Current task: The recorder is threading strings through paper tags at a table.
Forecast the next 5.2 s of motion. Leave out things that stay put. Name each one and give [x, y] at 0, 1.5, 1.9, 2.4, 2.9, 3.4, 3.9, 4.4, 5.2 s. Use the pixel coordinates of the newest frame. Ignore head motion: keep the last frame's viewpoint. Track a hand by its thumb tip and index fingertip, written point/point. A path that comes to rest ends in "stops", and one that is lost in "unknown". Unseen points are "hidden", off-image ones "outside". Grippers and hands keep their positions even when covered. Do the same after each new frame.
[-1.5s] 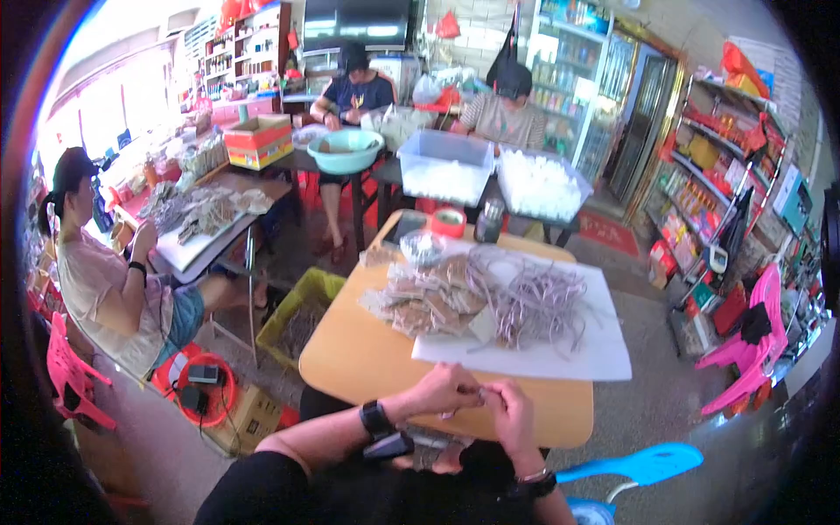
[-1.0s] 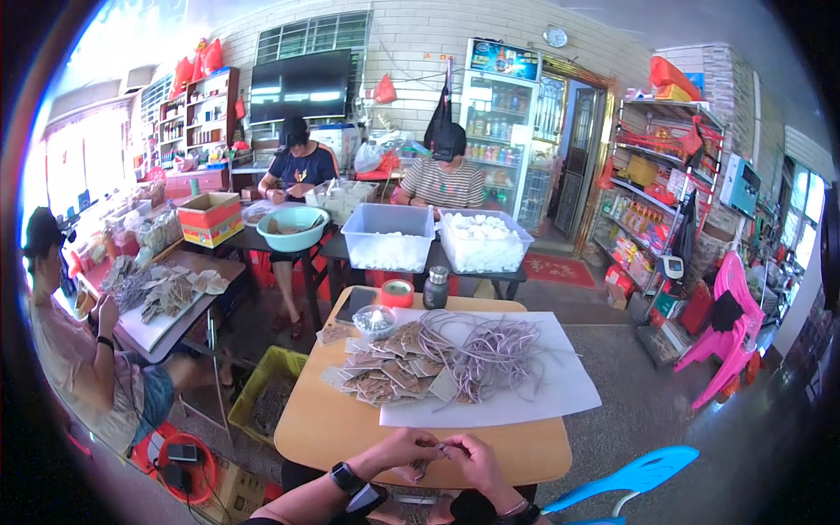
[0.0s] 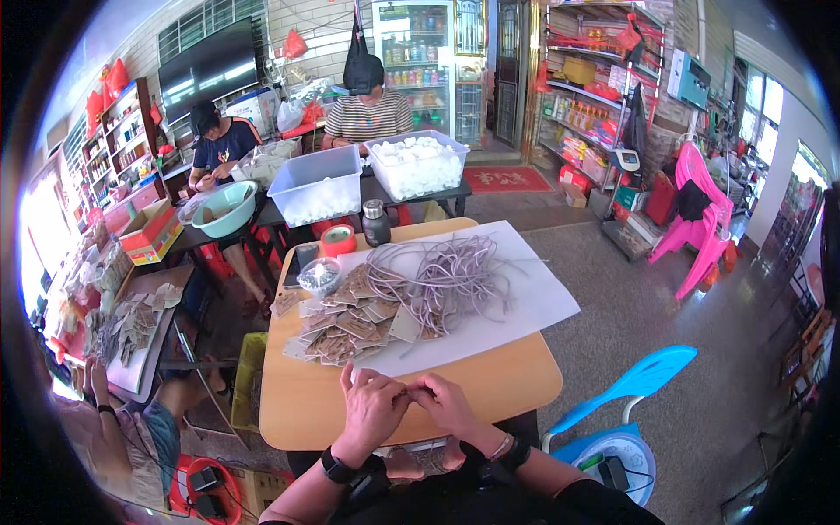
left hand: [404, 397]/[405, 391] [407, 389]/[406, 385] [406, 383]/[411, 381] [409, 375]/[415, 372] [412, 372]/[416, 379] [422, 385]/[423, 389] [422, 371]/[423, 379] [427, 368]/[432, 395] [423, 362]/[433, 391]
right hand: [413, 393]/[413, 387] [418, 385]/[421, 380] [418, 385]/[418, 375] [419, 382]/[423, 371] [428, 372]/[432, 363] [438, 370]/[440, 382] [438, 361]/[435, 366] [444, 339]/[449, 342] [444, 311]/[435, 324]

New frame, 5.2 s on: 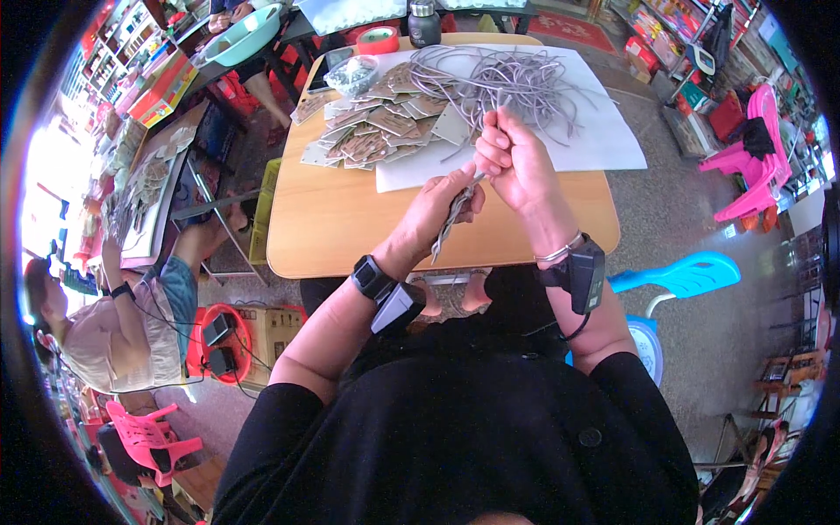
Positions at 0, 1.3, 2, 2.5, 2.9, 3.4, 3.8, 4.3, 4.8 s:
brown paper tag with string: [454, 214] [442, 195] hidden hidden hidden hidden hidden hidden hidden
brown paper tag with pale back: [451, 126] [451, 126] [451, 126] [451, 126] [451, 126] [451, 126] [452, 126] [454, 184] [481, 162]
left hand: [473, 167]/[478, 208] [413, 154]/[430, 162] [262, 158]/[252, 154] [410, 145]/[403, 122] [379, 143]/[380, 125] [442, 137]/[436, 117] [443, 130]/[431, 112] [453, 169]/[451, 157] [467, 161]/[475, 164]
right hand: [507, 108]/[494, 122] [462, 204]/[471, 202] [476, 206]/[474, 204] [477, 205]/[475, 204] [474, 207]/[472, 203] [470, 212]/[467, 207] [472, 208]/[469, 203] [469, 195]/[470, 177] [501, 169]/[507, 183]

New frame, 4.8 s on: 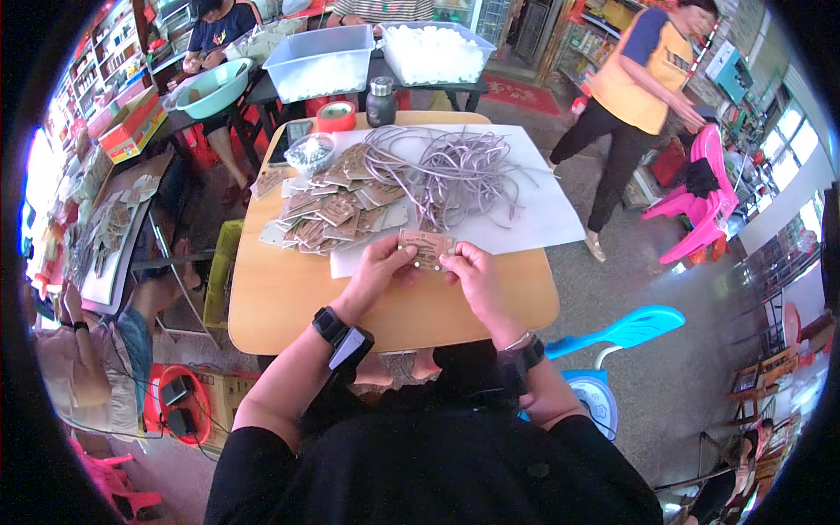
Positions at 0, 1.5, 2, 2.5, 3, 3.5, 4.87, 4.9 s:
brown paper tag with pale back: [427, 251] [411, 336] [419, 255] [413, 279] [414, 291] [403, 240] [411, 238] [411, 238]
lavender string: hidden [459, 248] [421, 246] [382, 311] [425, 258] [441, 269] [443, 260] [442, 260]
left hand: [414, 247]/[421, 248] [422, 317]/[424, 325] [408, 253]/[409, 248] [413, 250]/[421, 242] [423, 268]/[427, 267] [390, 227]/[388, 223] [401, 245]/[394, 237] [401, 246]/[395, 238]
right hand: [445, 254]/[451, 266] [492, 148]/[474, 149] [442, 237]/[434, 240] [435, 265]/[427, 268] [430, 239]/[425, 238] [439, 245]/[438, 249] [440, 235]/[438, 245] [441, 235]/[439, 244]

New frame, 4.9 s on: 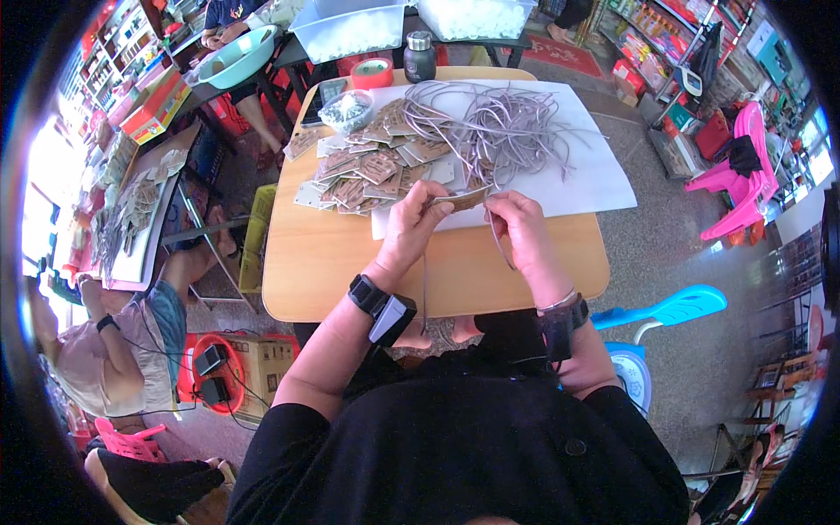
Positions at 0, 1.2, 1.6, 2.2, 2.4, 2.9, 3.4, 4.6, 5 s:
lavender string: [492, 223] [473, 199] [471, 200] [469, 201] [475, 214] [479, 236] [466, 198] [484, 248] [461, 196]
right hand: [491, 197]/[488, 207] [478, 200]/[485, 202] [476, 201]/[481, 207] [473, 203]/[477, 209] [475, 199]/[478, 210] [469, 199]/[470, 209] [469, 197]/[476, 201] [468, 197]/[470, 203] [464, 197]/[470, 192]

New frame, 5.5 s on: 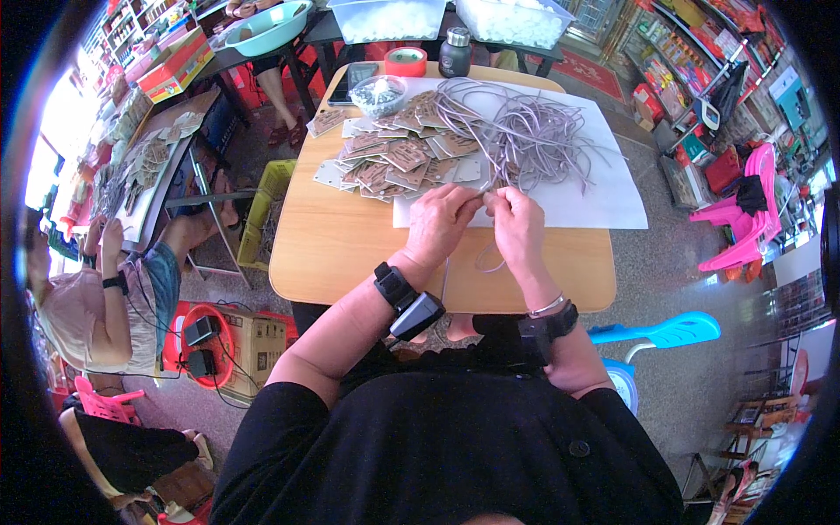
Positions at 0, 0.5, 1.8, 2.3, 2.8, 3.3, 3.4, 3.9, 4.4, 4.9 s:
brown paper tag with pale back: [479, 194] [478, 197] [530, 132] [393, 192] [382, 225] stops
lavender string: [491, 249] [491, 253] [562, 164] [459, 243] [458, 241] [457, 238] [463, 247] [474, 245] [453, 236] [449, 258]
left hand: [478, 204]/[474, 196] [480, 209]/[479, 202] [509, 139]/[529, 127] [391, 199]/[402, 181] [433, 341]/[462, 324] [447, 310]/[456, 299] [452, 275]/[457, 263] [473, 274]/[470, 269] [483, 253]/[484, 251] [390, 231]/[392, 205]
right hand: [491, 196]/[493, 201] [487, 196]/[487, 198] [643, 220]/[638, 222] [505, 317]/[500, 313] [502, 300]/[495, 299] [510, 293]/[503, 291] [507, 289]/[500, 286] [512, 236]/[505, 232] [496, 227]/[489, 219] [534, 205]/[529, 202]

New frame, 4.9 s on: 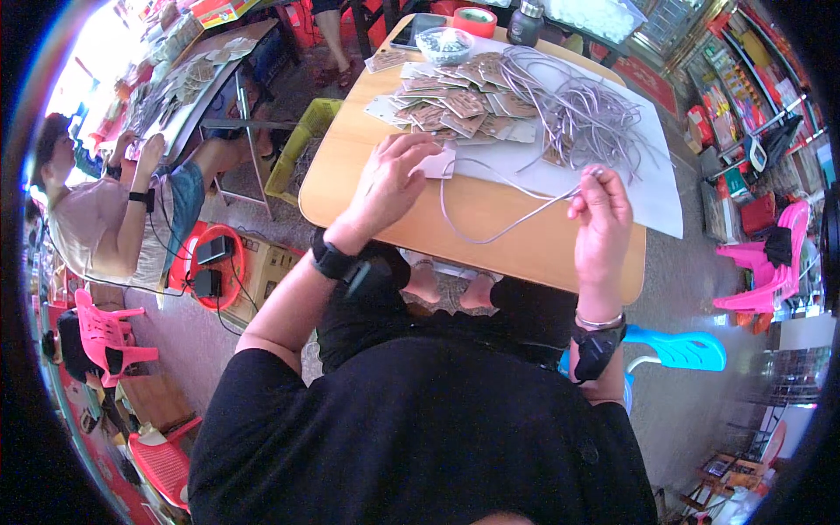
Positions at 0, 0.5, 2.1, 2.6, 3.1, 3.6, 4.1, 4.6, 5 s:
brown paper tag with pale back: [434, 163] [448, 167] [535, 197] [538, 202] [544, 203] [545, 192] [545, 201] stops
lavender string: [492, 210] [562, 167] [607, 237] [557, 265] [554, 259] [566, 241] [545, 212] [538, 217] [548, 217]
left hand: [435, 173]/[443, 148] [432, 180]/[441, 164] [533, 189]/[531, 183] [543, 201]/[539, 196] [526, 193]/[535, 198] [524, 185]/[524, 198] [527, 193]/[531, 194] stops
right hand: [586, 176]/[582, 173] [698, 172]/[693, 166] [553, 210]/[557, 204] [557, 208]/[552, 211] [565, 197]/[566, 195] [608, 219]/[604, 210] [569, 169]/[569, 166] [543, 187]/[544, 185] [562, 195]/[559, 195]

